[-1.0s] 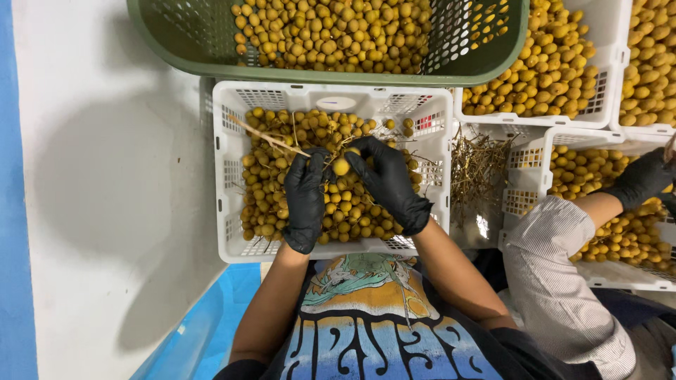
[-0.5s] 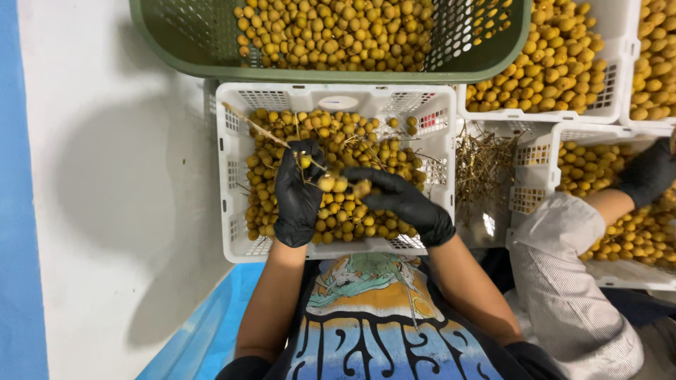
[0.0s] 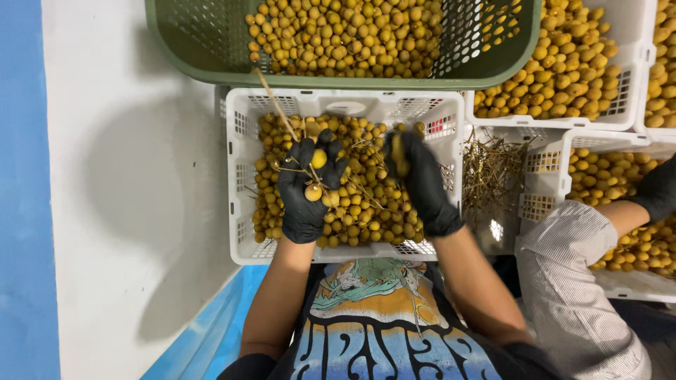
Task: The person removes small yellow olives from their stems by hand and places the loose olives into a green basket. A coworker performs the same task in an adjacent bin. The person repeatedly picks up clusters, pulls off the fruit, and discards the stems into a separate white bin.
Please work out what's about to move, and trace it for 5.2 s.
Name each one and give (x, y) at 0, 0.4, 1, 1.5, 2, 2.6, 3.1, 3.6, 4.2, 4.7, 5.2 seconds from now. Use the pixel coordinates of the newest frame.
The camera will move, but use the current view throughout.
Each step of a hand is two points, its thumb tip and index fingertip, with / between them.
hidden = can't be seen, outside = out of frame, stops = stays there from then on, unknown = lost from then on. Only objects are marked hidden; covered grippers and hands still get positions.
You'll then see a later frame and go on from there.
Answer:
long woody stem with yellow olives: (299, 148) (304, 140) (332, 140) (327, 145) (311, 151) (312, 159) (335, 166) (347, 178) (351, 173) (354, 171) (315, 168)
handful of yellow olives: (398, 156) (398, 154) (397, 152) (396, 150) (385, 174) (372, 204) (393, 196) (369, 178) (377, 187) (383, 114) outside
left hand: (292, 147)/(305, 159) (299, 143)/(320, 139) (337, 150)/(353, 144) (337, 150)/(343, 160) (321, 154)/(336, 169) (340, 165)/(346, 152) (357, 176)/(368, 167) (352, 199)/(342, 217) (352, 188)/(350, 175) (356, 186)/(356, 176) (317, 166)/(327, 166)
right hand: (403, 133)/(390, 137) (333, 171)/(323, 135) (353, 168)/(349, 149) (392, 153)/(384, 145) (364, 195)/(360, 173) (369, 211)/(359, 195) (383, 194)/(378, 191) (380, 176)/(364, 157) (367, 195)/(368, 176) (367, 200)/(368, 180) (370, 78)/(421, 13)

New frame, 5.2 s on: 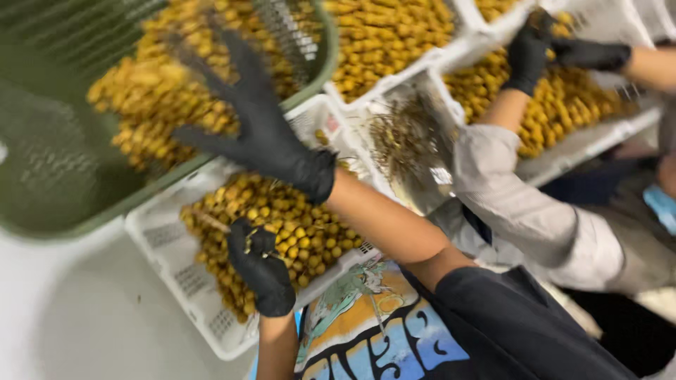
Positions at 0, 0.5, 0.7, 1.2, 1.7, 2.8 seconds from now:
long woody stem with yellow olives: (235, 232) (361, 146) hidden hidden hidden hidden
thin-stemmed cluster of yellow olives: hidden (301, 220) (301, 220) (301, 220) (258, 217) (247, 237)
left hand: (234, 231)/(245, 224) (374, 194)/(377, 175) (425, 211)/(407, 179) (260, 245)/(240, 228) (289, 221)/(286, 212) (234, 229)/(237, 218)
right hand: (199, 146)/(195, 75) (377, 201)/(376, 178) (420, 190)/(418, 177) (363, 185)/(358, 168) (301, 219)/(291, 212) (292, 192)/(294, 190)

